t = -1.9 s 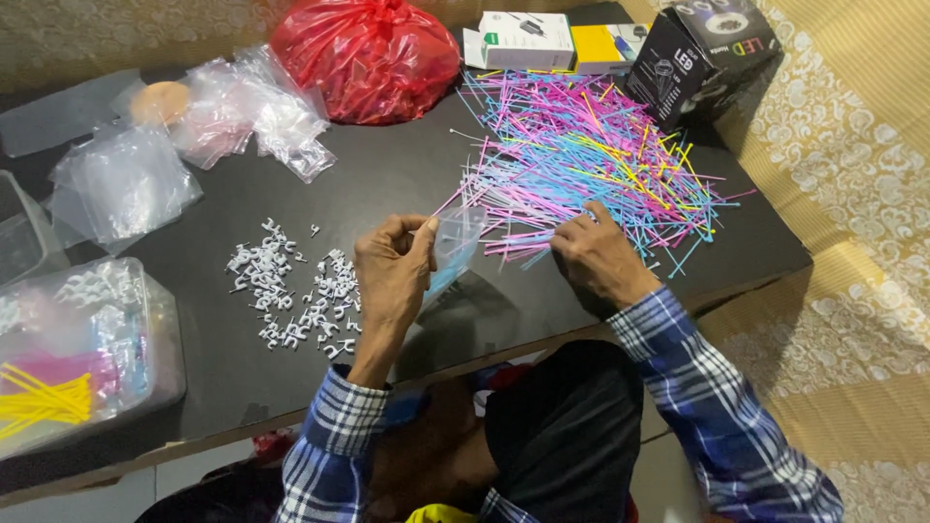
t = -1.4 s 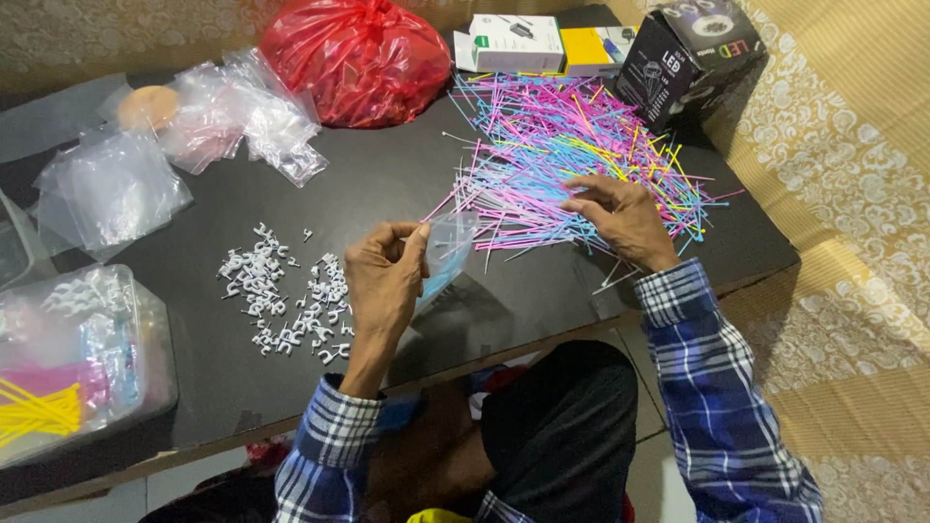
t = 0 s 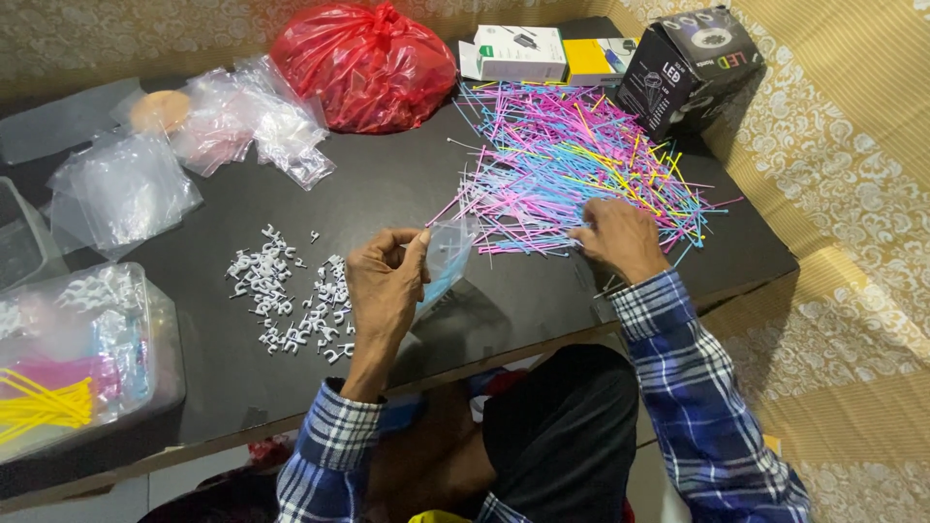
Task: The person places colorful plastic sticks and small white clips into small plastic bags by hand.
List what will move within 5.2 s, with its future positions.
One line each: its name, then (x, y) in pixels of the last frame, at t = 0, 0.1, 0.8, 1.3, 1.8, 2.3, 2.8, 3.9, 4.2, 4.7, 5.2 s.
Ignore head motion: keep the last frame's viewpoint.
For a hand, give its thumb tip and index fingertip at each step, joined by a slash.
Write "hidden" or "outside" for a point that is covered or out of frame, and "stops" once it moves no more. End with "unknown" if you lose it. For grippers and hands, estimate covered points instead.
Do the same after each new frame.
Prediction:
right hand: (574, 233)/(587, 222) (582, 242)/(592, 243) (571, 221)/(566, 214) (517, 235)/(516, 230) (539, 224)/(534, 217) (555, 248)/(550, 238) (555, 239)/(548, 234) (565, 219)/(560, 212) (565, 221)/(558, 209) (563, 218)/(558, 214) (541, 204)/(543, 206)

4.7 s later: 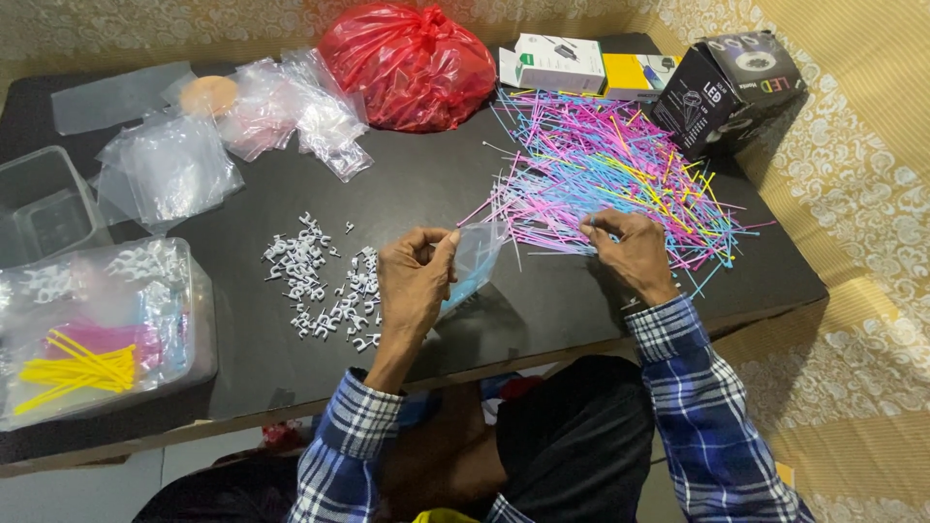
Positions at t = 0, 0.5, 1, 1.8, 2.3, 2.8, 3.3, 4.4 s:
blue plastic stick: hidden (586, 209) (524, 218) (506, 228) hidden hidden hidden hidden
left hand: (455, 238)/(457, 241) (458, 238)/(460, 241) (467, 239)/(468, 243) (476, 230)/(476, 236) (473, 227)/(472, 233) (477, 233)/(476, 236) (476, 235)/(479, 241) (468, 237)/(467, 240)
right hand: (586, 231)/(581, 226) (567, 215)/(569, 217) (493, 232)/(492, 226) (498, 245)/(480, 241) (482, 249)/(473, 234) (488, 239)/(491, 242) (482, 256)/(479, 250) (594, 211)/(594, 211)

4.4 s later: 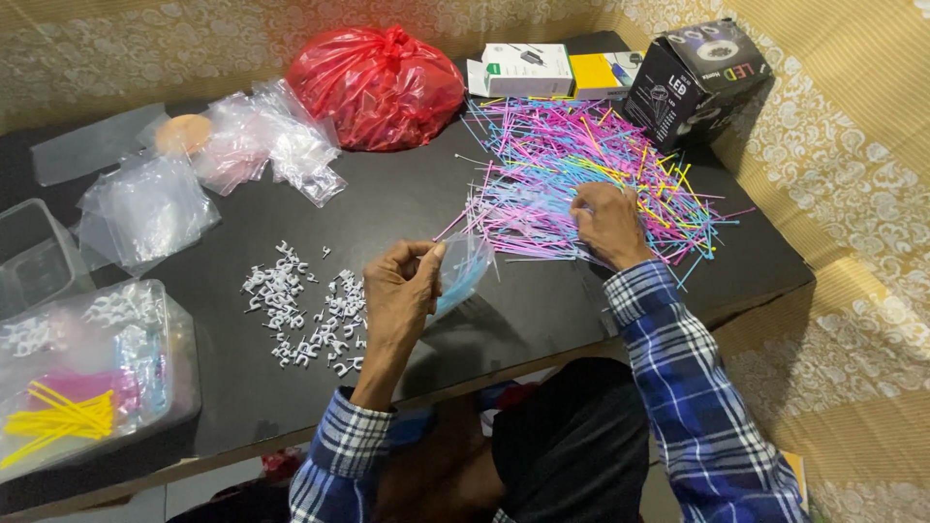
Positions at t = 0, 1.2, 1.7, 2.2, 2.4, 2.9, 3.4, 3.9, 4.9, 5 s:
right hand: (574, 212)/(574, 212) (550, 238)/(552, 235) (555, 239)/(552, 232) (561, 233)/(555, 224) (570, 232)/(554, 224) (552, 221)/(543, 215) (543, 239)/(542, 237) (546, 231)/(546, 227) (562, 184)/(560, 178) (557, 175)/(559, 173)

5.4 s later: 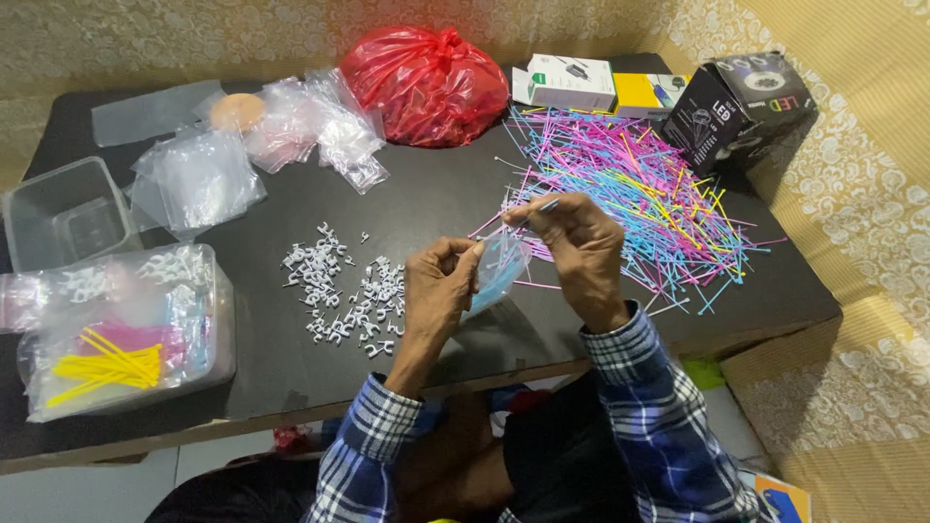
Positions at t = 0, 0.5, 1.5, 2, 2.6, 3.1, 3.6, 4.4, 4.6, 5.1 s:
clear plastic bag of blue sticks: (498, 270) (487, 273) (440, 248) (440, 269) (436, 258) (424, 269) (422, 272) (405, 266) (407, 260) (404, 256)
left hand: (479, 247)/(478, 251) (476, 243)/(477, 246) (430, 258)/(416, 253) (430, 268)/(429, 276) (418, 262)/(417, 261) (410, 259)/(403, 257) (392, 253)/(390, 253) (352, 251)/(351, 238) (388, 251)/(376, 236) (386, 253)/(382, 248)
right hand: (533, 217)/(530, 206) (503, 244)/(502, 204) (445, 240)/(447, 235) (462, 225)/(457, 246) (472, 219)/(450, 209) (438, 251)/(432, 248) (433, 259)/(431, 264) (437, 260)/(434, 245) (440, 258)/(436, 238) (433, 279)/(434, 257)

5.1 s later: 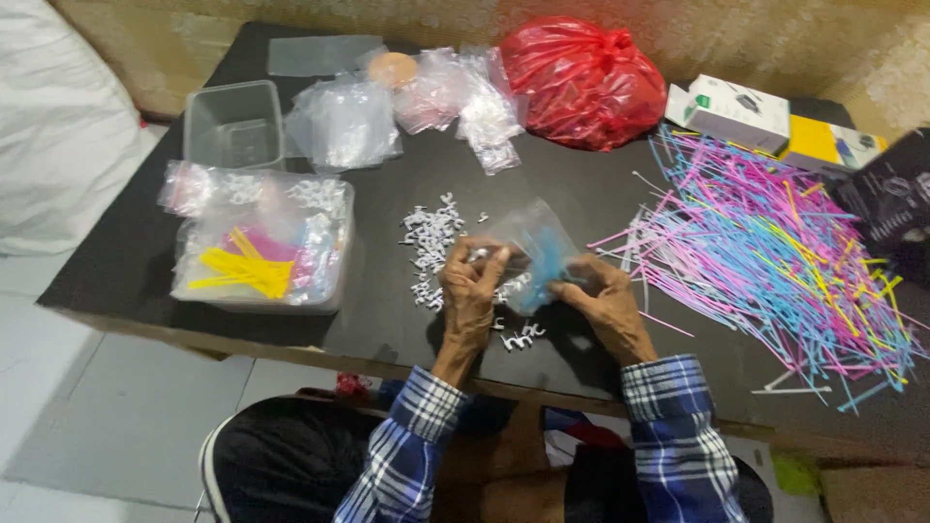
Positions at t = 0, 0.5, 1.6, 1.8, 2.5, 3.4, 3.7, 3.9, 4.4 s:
clear plastic bag of blue sticks: (532, 257) (507, 256) (254, 269) (267, 269) (276, 260) (283, 243) stops
small clear zip bag: (497, 155) (497, 155) (497, 155) (497, 155) (497, 155) (529, 181) (528, 181) (526, 168) (545, 186)
left hand: (510, 249)/(507, 243) (470, 271)/(467, 261) (221, 292)/(201, 275) (227, 289)/(221, 274) (230, 286)/(223, 275) (498, 242)/(513, 224) (516, 244)/(521, 208) (508, 231)/(511, 204) (533, 186)/(535, 179)
right hand: (545, 288)/(552, 266) (550, 273)/(558, 253) (316, 288)/(311, 260) (321, 292)/(316, 263) (330, 285)/(323, 253) (535, 210)/(526, 171) (531, 196)/(534, 207) (529, 196)/(528, 196) (559, 178)/(545, 171)

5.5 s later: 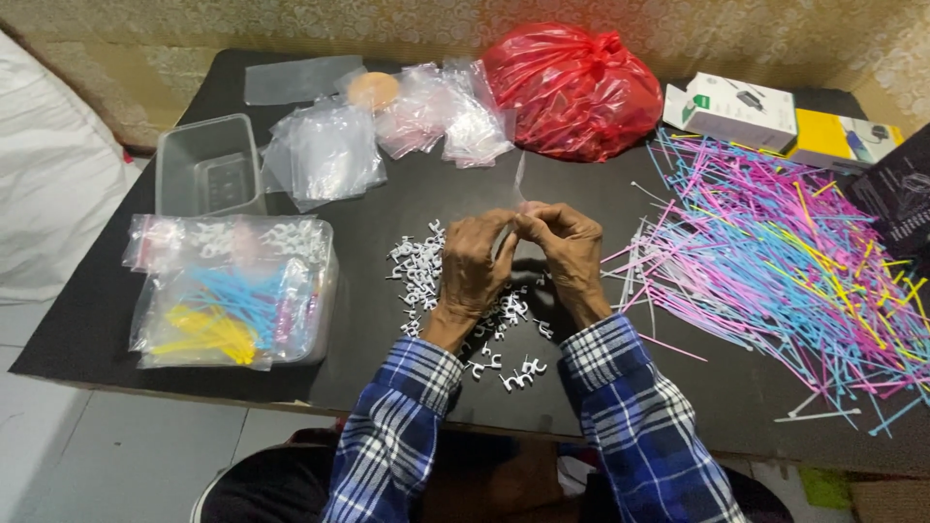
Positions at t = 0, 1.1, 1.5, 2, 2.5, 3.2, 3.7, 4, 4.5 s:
small clear zip bag: (520, 183) (516, 204) (512, 202) (511, 200) (505, 208) (497, 225) (495, 259) (501, 257) (444, 276)
left hand: (517, 235)/(518, 220) (507, 234)/(515, 230) (511, 231)/(511, 225) (501, 234)/(503, 240) (497, 233)/(504, 229) (486, 238)/(493, 247) (484, 250)/(487, 252) (479, 256)/(489, 261) (433, 285)/(441, 285)
right hand: (513, 215)/(522, 218) (519, 228)/(533, 216) (518, 231)/(529, 225) (523, 230)/(513, 226) (507, 243)/(501, 229) (501, 245)/(499, 241) (504, 252)/(497, 248) (515, 268)/(522, 221) (510, 306)/(504, 263)

